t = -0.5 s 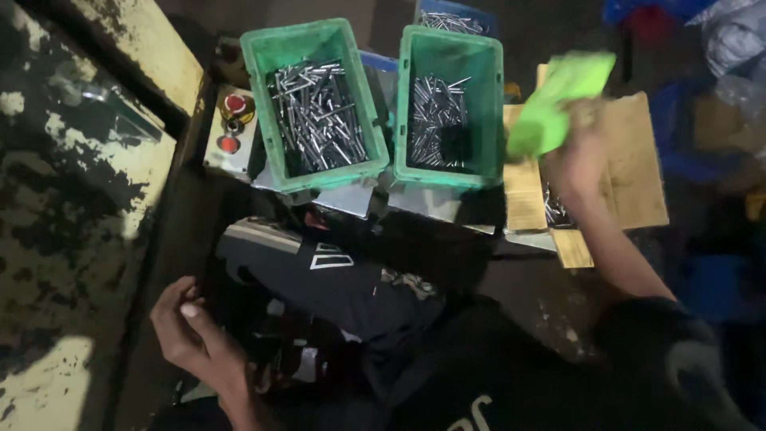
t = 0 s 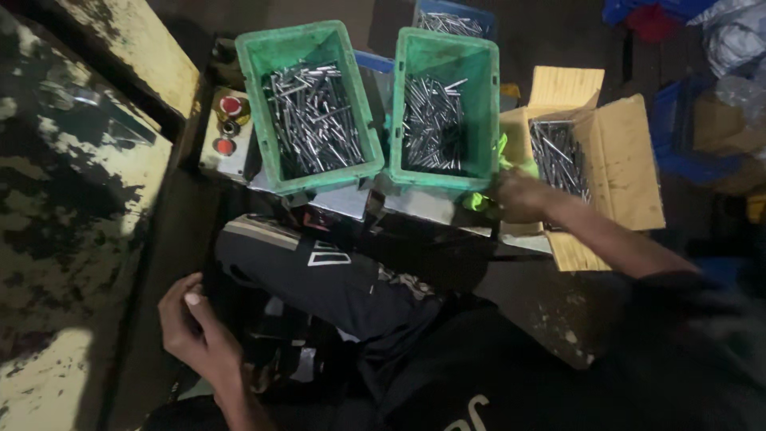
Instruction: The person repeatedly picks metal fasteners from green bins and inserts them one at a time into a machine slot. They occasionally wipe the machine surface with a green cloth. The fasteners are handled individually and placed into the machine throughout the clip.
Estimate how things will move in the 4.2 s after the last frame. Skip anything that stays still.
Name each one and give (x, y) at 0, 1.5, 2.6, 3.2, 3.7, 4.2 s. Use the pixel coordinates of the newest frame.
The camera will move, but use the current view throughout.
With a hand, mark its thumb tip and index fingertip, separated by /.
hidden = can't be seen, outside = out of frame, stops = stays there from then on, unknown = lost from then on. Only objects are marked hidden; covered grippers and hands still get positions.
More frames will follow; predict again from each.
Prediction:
green cloth: (494, 180) (492, 236) (492, 236) (492, 236) hidden hidden
metal pin fastener: hidden (302, 209) (295, 206) (200, 229) hidden hidden
sliding machine door with cardboard cover: (69, 204) (69, 204) outside outside outside outside
left hand: (188, 288)/(194, 275) (300, 264)/(272, 241) (162, 94)/(147, 91) (90, 317)/(70, 311) outside outside
right hand: (489, 214)/(490, 209) (326, 175)/(323, 164) (309, 204)/(294, 212) (182, 245)/(193, 265) outside outside

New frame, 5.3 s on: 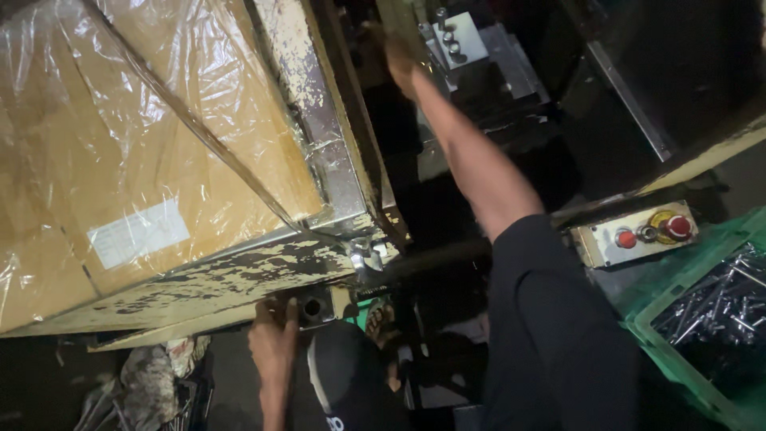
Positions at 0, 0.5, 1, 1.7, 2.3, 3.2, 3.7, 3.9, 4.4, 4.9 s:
metal pin fastener: hidden hidden hidden hidden hidden (663, 233) outside outside outside hidden
sliding machine door with cardboard cover: (174, 204) (174, 204) (174, 204) (174, 204) (174, 204) (338, 207) (434, 177) (457, 177) (527, 178) (525, 172)
left hand: (291, 300)/(274, 304) (287, 302)/(275, 316) (283, 309)/(278, 316) (291, 305)/(294, 315) (299, 301)/(283, 311) (441, 273)/(379, 227) (613, 282)/(541, 191) (669, 277)/(594, 180) (687, 255)/(644, 164) (558, 277)/(557, 255)
right hand: (375, 10)/(369, 18) (366, 28)/(363, 30) (364, 38)/(363, 36) (363, 46)/(366, 39) (359, 59)/(365, 46) (665, 244)/(661, 235) (630, 237)/(639, 222) (646, 240)/(654, 227) outside outside

